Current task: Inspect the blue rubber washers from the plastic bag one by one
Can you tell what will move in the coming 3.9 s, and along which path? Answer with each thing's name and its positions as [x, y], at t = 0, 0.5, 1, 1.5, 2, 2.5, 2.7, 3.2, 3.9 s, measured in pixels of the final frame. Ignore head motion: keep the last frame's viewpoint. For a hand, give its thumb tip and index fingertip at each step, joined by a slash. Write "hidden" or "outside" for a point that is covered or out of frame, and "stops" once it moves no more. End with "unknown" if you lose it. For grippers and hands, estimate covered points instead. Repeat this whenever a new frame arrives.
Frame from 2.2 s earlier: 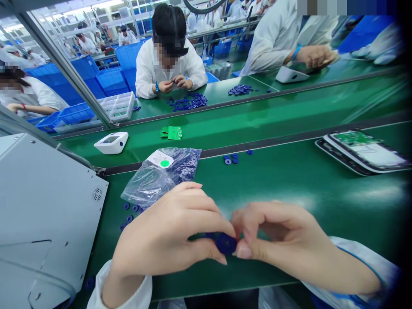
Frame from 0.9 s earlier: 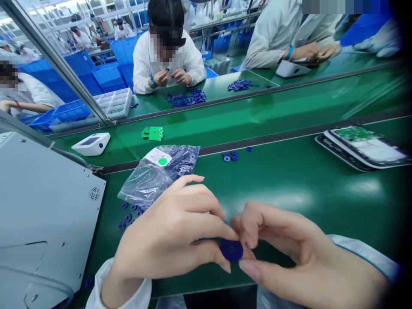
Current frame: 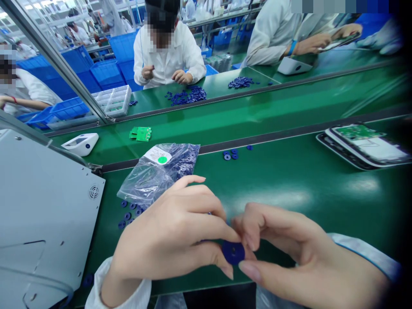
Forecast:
blue rubber washer: [233, 251] [233, 252] [232, 250] [232, 225] [244, 223] [245, 217] [244, 217] [241, 219] [235, 222]
left hand: [244, 268]/[236, 246] [247, 265]/[237, 246] [238, 253]/[238, 245] [235, 233]/[241, 220] [232, 217]/[232, 225] [231, 220]/[233, 225] [231, 220]/[231, 227] [229, 221]/[228, 231] [227, 224]/[225, 231]
right hand: [237, 259]/[254, 256] [240, 263]/[256, 258] [237, 261]/[255, 259] [232, 235]/[248, 217] [228, 231]/[240, 224] [226, 238]/[238, 244] [228, 241]/[238, 243] [224, 241]/[230, 246] [224, 240]/[231, 258]

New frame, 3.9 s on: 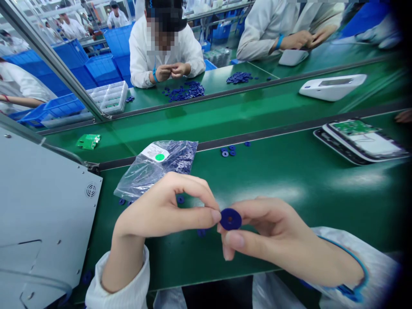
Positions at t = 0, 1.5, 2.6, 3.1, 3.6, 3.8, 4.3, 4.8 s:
blue rubber washer: [230, 219] [237, 152] stops
blue rubber washer: hidden [207, 203] [230, 243] [228, 241] [229, 242] [229, 243] [228, 246] [219, 230]
left hand: [223, 221]/[220, 228] [181, 183]/[189, 175] [236, 266]/[242, 244] [232, 262]/[238, 241] [236, 264]/[241, 241] [234, 267]/[238, 241] [234, 267]/[236, 247] [221, 232]/[230, 239]
right hand: [220, 237]/[227, 255] [211, 203]/[205, 205] [241, 234]/[236, 251] unknown

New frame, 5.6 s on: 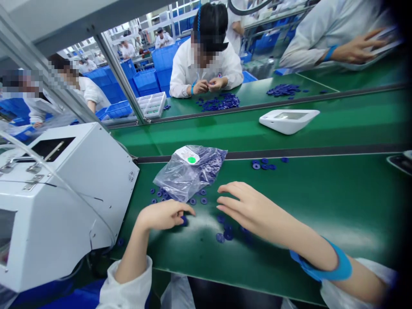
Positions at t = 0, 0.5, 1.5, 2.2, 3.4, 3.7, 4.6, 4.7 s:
clear plastic bag of washers: [190, 171] [191, 167] [210, 170] [208, 171] [207, 171] [208, 173] stops
handful of blue washers: hidden hidden [163, 183] [168, 181] [156, 178] [157, 179] [162, 187] [161, 188]
left hand: [185, 220]/[196, 218] [165, 185]/[173, 178] [168, 184]/[169, 172] [175, 184]/[174, 178] [158, 167]/[161, 169] [153, 169]/[154, 175] [168, 181]/[166, 184] [170, 182]/[167, 182]
right hand: [223, 205]/[221, 205] [242, 191]/[239, 190] [214, 191]/[217, 172] [213, 190]/[216, 170] [215, 191]/[216, 171] stops

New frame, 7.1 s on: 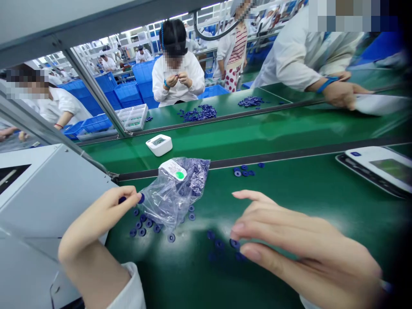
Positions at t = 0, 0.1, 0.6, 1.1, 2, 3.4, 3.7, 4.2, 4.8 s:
handful of blue washers: [122, 200] [123, 193] [151, 208] [207, 238] [193, 228] [194, 227] [181, 219] [128, 194] [190, 224]
blue rubber washer: hidden hidden hidden [217, 234] [232, 253] [233, 253] [215, 239] [138, 196] hidden
left hand: [143, 195]/[129, 206] [140, 194]/[126, 201] [155, 173]/[156, 188] [205, 192]/[232, 219] [244, 294]/[243, 246] [246, 293]/[235, 245] [224, 257]/[214, 231] [144, 202]/[142, 198] [197, 187]/[218, 201]
right hand: [242, 248]/[235, 243] [236, 243]/[227, 238] [239, 225]/[232, 223] [230, 237]/[220, 241] [249, 245]/[263, 273] [245, 241]/[253, 273] [242, 242]/[259, 277] unknown

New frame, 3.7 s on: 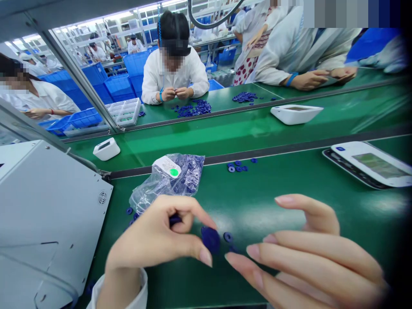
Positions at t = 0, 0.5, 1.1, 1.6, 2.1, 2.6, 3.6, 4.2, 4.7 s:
handful of blue washers: [174, 220] [121, 193] [184, 226] [213, 231] [195, 228] [188, 224] hidden hidden hidden
blue rubber washer: [210, 239] [131, 194] hidden hidden hidden hidden hidden hidden hidden
blue rubber washer: hidden hidden hidden hidden [233, 220] [235, 231] [233, 231] [235, 235] [235, 236]
left hand: [220, 259]/[208, 231] [137, 200]/[135, 197] [191, 186]/[214, 200] [232, 194]/[233, 211] [234, 224]/[220, 233] [249, 251]/[236, 227] [246, 247]/[234, 228] [240, 243]/[245, 242] [238, 245]/[241, 238]

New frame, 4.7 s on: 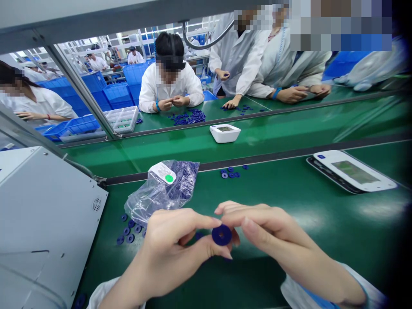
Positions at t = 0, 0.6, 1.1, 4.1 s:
blue rubber washer: [221, 235] [221, 225] [223, 235] [206, 228]
left hand: [225, 243]/[225, 236] [213, 227]/[226, 227] [226, 247]/[226, 236] [149, 179]/[150, 172]
right hand: [237, 222]/[223, 251] [214, 227]/[221, 249] [243, 221]/[224, 252] [200, 253]/[195, 230]

